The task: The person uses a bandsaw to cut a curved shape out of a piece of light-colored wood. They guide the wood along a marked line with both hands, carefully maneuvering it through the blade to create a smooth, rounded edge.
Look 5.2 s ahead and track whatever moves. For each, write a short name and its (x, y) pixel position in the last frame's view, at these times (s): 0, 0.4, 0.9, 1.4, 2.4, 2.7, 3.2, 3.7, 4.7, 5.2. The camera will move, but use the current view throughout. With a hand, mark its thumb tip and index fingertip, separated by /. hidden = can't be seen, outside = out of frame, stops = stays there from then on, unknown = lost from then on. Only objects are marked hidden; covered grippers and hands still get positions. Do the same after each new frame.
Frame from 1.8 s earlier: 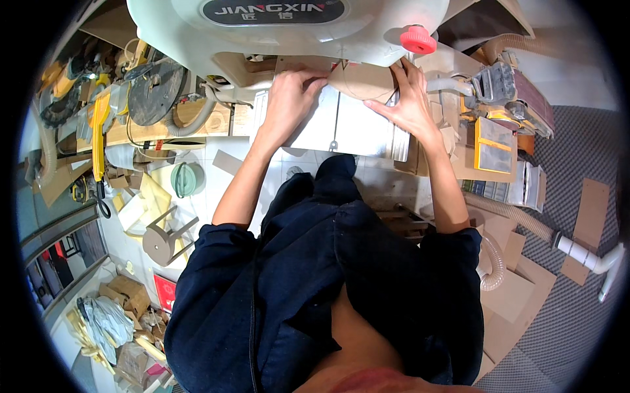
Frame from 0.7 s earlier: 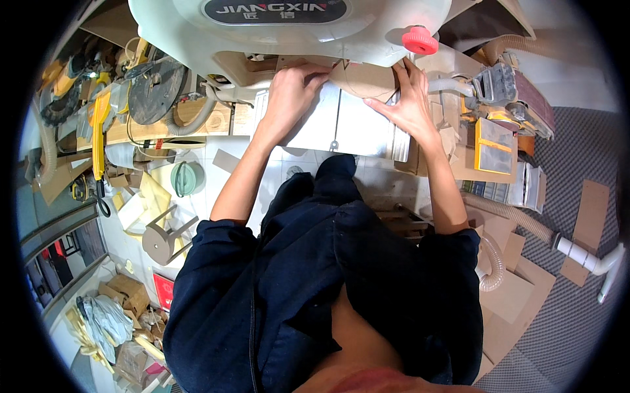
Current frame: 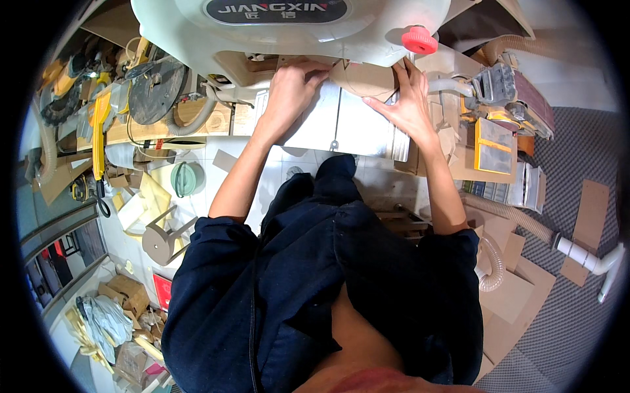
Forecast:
left hand: (324, 75)/(325, 68) (323, 73)/(325, 67) (323, 72)/(326, 65) (322, 69)/(324, 62) (323, 65)/(325, 57) (324, 63)/(324, 56) (324, 62)/(323, 51) (325, 61)/(321, 49) stops

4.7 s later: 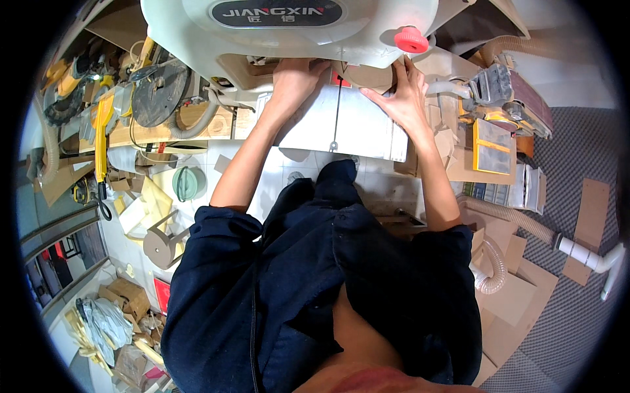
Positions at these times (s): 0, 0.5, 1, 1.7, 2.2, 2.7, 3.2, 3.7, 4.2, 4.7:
rounded light wood board: (368, 77) (369, 77) (375, 85) (382, 98) (382, 98) (380, 99) (371, 102) (364, 97) stops
small wood offcut: hidden hidden hidden (367, 148) (451, 134) hidden hidden hidden hidden hidden
left hand: (327, 64)/(318, 50) (327, 62)/(320, 50) (338, 49)/(334, 37) (376, 159)/(374, 138) (322, 117)/(320, 109) (315, 108)/(315, 105) (319, 111)/(318, 107) stops

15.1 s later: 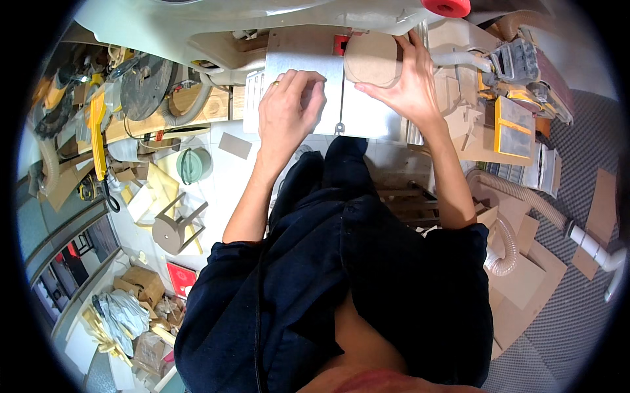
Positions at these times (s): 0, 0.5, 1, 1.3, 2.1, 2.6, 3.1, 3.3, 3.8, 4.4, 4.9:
right hand: (358, 87)/(399, 31) (358, 87)/(398, 30) (357, 84)/(399, 29) (358, 86)/(399, 30) (357, 84)/(399, 30) (356, 83)/(399, 29) (361, 96)/(399, 37) (358, 109)/(393, 44) (353, 103)/(400, 46) (360, 95)/(401, 38) (356, 97)/(401, 37)

